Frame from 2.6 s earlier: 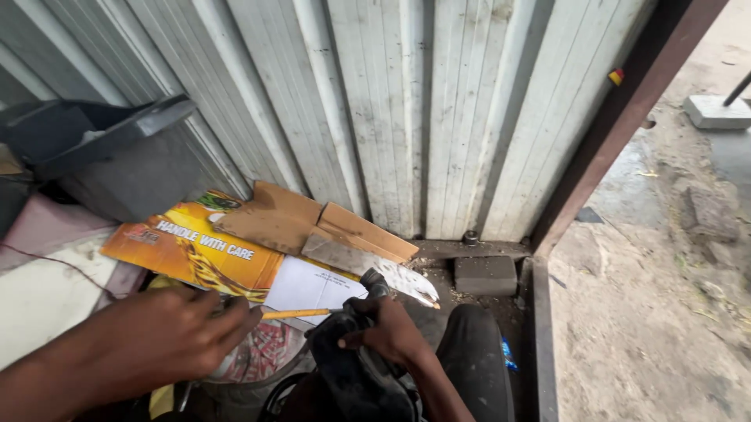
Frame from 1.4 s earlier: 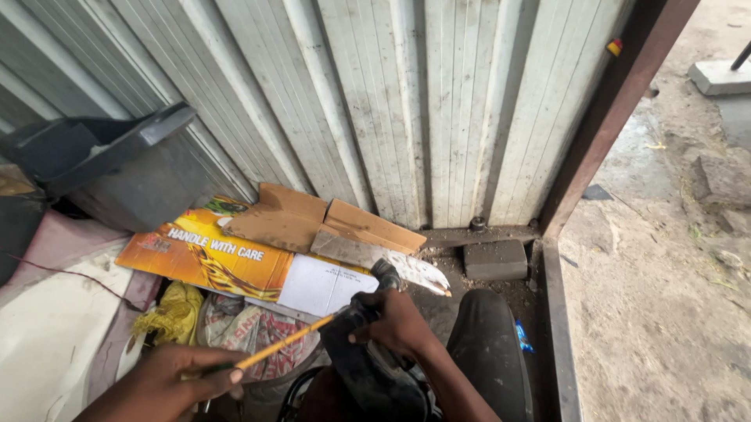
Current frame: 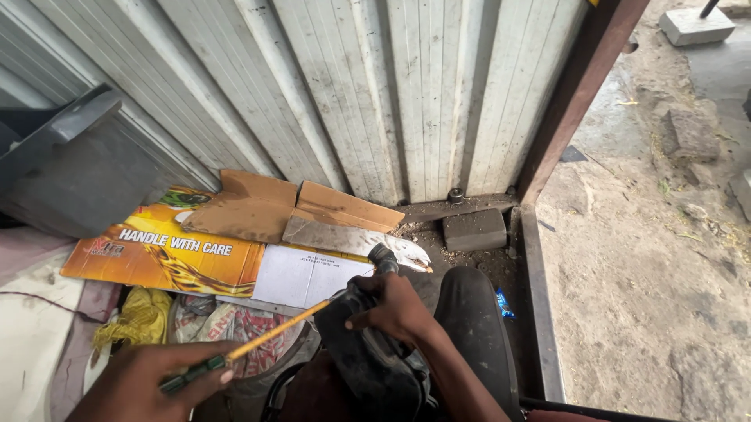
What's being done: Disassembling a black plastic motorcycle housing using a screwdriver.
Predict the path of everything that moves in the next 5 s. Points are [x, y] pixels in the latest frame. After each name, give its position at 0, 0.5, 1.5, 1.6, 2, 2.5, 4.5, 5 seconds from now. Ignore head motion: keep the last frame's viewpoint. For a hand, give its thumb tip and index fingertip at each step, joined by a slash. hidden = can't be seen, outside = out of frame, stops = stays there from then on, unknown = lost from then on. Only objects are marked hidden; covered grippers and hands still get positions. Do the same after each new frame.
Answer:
green-handled screwdriver with yellow shaft: [244, 349] [243, 344] [245, 346] [235, 346] [239, 354] [238, 365] hidden hidden
left hand: [221, 383]/[235, 355] [199, 368]/[209, 355] [192, 393]/[220, 354] [196, 384]/[213, 344] [210, 370]/[221, 370] [208, 407]/[214, 381] unknown
right hand: [351, 326]/[359, 285] [351, 326]/[354, 283] [345, 334]/[349, 287] [344, 337]/[346, 291] [343, 342]/[339, 291] [350, 340]/[349, 287] unknown

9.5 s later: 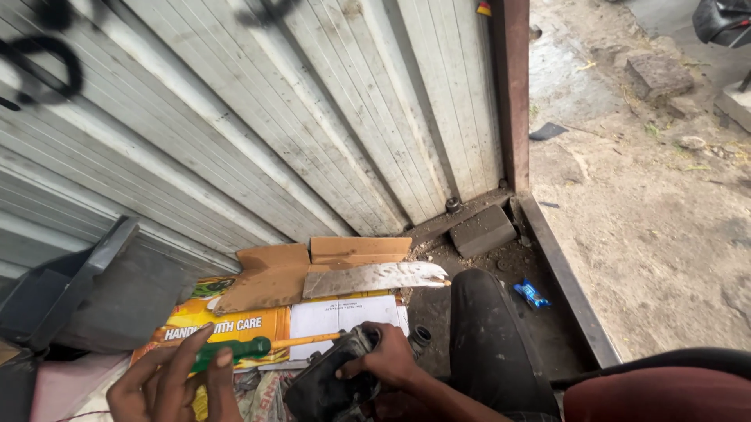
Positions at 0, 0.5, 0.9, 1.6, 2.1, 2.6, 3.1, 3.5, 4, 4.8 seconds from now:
green-handled screwdriver with yellow shaft: [272, 345] [326, 319] [350, 312] [334, 314] [317, 328] [332, 323] [330, 323] [330, 321] [326, 322] [327, 328]
black plastic motorcycle housing: [331, 379] [335, 379] [346, 374] [354, 369] [361, 371] [353, 375] [356, 372] [353, 371] [352, 371] [347, 375]
left hand: [225, 352]/[206, 333] [293, 316]/[275, 302] [318, 307]/[312, 287] [308, 305]/[294, 286] [297, 310]/[284, 287] [304, 310]/[298, 287] [317, 313]/[300, 291] [308, 313]/[302, 288] [318, 322]/[305, 291] [304, 326]/[294, 294]
right hand: [343, 375]/[352, 348] [358, 364]/[361, 340] [366, 361]/[371, 340] [365, 359]/[364, 342] [362, 358]/[369, 347] [360, 363]/[361, 344] stops

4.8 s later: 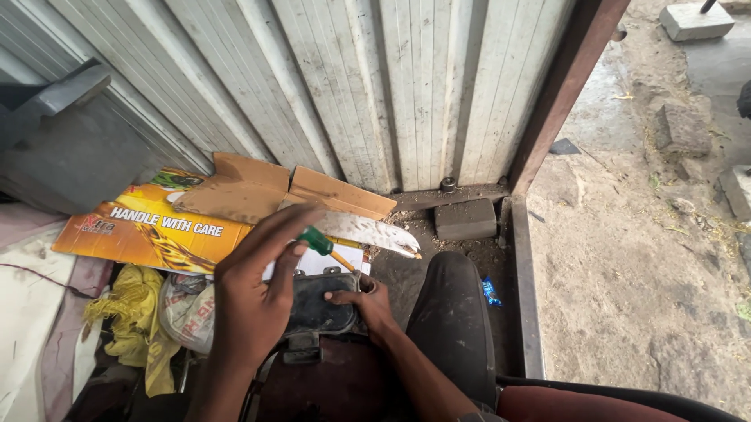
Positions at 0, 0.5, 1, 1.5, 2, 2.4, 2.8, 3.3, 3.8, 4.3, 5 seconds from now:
green-handled screwdriver with yellow shaft: [331, 252] [322, 258] [262, 309] [260, 290] [268, 286] [263, 292] [259, 294] [279, 294] [267, 307] [266, 307] [273, 317]
black plastic motorcycle housing: [315, 307] [309, 308] [325, 282] [330, 277] [332, 276] [334, 277] [332, 278] [324, 286] [320, 286] [318, 291] [316, 295]
left hand: [306, 243]/[308, 206] [290, 262]/[296, 225] [229, 326]/[226, 309] [226, 317]/[227, 278] [232, 313]/[249, 272] [230, 316]/[245, 282] [224, 301]/[226, 286] [229, 336]/[253, 295] [243, 314]/[250, 290] [241, 321]/[247, 310] [259, 348]/[261, 323]
right hand: [332, 299]/[336, 282] [327, 303]/[331, 281] [334, 283]/[351, 252] [338, 279]/[353, 251] [342, 278]/[361, 250] [342, 279]/[362, 245] [339, 281]/[357, 249] [339, 283]/[354, 252] [336, 286]/[348, 255] [334, 289]/[351, 253] [333, 292]/[347, 259]

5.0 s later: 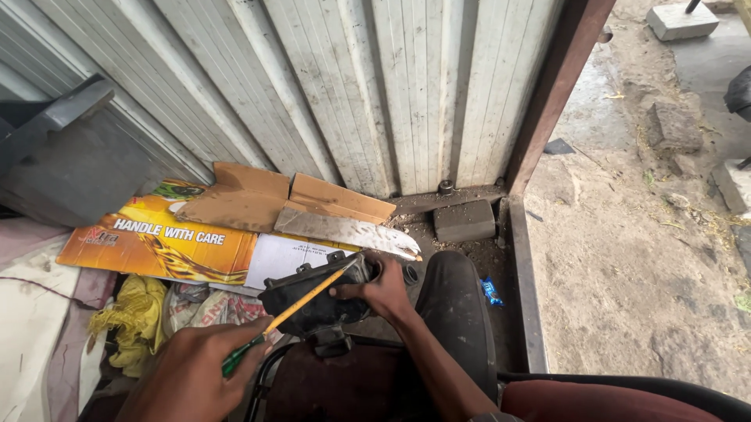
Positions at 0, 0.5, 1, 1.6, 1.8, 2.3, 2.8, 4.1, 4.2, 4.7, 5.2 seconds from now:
green-handled screwdriver with yellow shaft: [278, 321] [269, 321] [274, 330] [272, 323] [260, 333] [212, 372] [217, 368] [204, 364] [207, 362] [184, 276] [138, 297]
black plastic motorcycle housing: [319, 299] [320, 298] [318, 302] [319, 299] [316, 301] [317, 303] [320, 302] [319, 304] [320, 305] [311, 297] [288, 349]
left hand: [265, 352]/[266, 328] [239, 335]/[249, 323] [262, 353]/[261, 333] [256, 347]/[257, 321] [244, 352]/[245, 328] [193, 403]/[191, 382] [203, 395]/[203, 374] [191, 398]/[183, 364] [195, 393]/[179, 362] [152, 281]/[101, 259] [107, 259]/[78, 203]
right hand: [336, 295]/[348, 263] [335, 296]/[344, 264] [336, 298]/[349, 262] [336, 298]/[341, 268] [335, 297]/[342, 266] [334, 301]/[341, 271] [337, 301]/[344, 270] [334, 308]/[337, 270] [335, 308]/[337, 270] [343, 282]/[346, 260] [324, 298]/[315, 291]

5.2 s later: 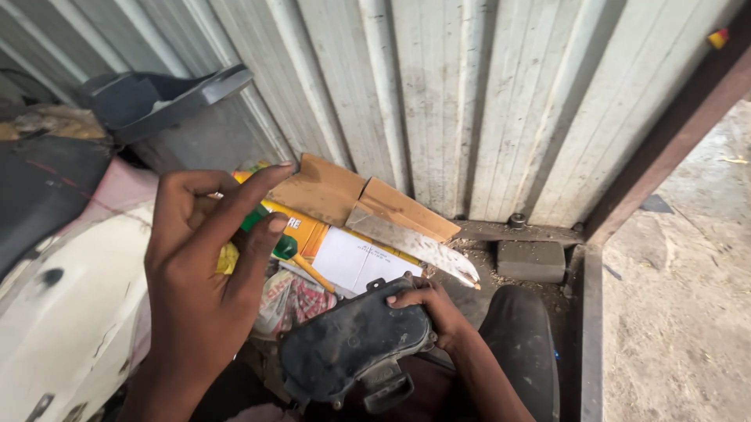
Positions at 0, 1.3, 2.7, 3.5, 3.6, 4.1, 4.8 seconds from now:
green-handled screwdriver with yellow shaft: [297, 258] [251, 262] [247, 258] [249, 257] [260, 264] [264, 261] [244, 254]
black plastic motorcycle housing: [354, 340] [348, 351] [347, 344] [361, 323] [357, 323] [350, 332] [353, 346]
left hand: [279, 220]/[278, 170] [231, 217]/[217, 194] [228, 203]/[240, 191] [210, 168]/[243, 204] [205, 178]/[237, 209] [204, 175]/[231, 213] [192, 156]/[235, 180]
right hand: [397, 302]/[387, 292] [380, 306]/[376, 306] [378, 302]/[376, 300] [389, 299]/[408, 288] [388, 298]/[408, 288] [382, 300]/[383, 297] [380, 301]/[379, 299]

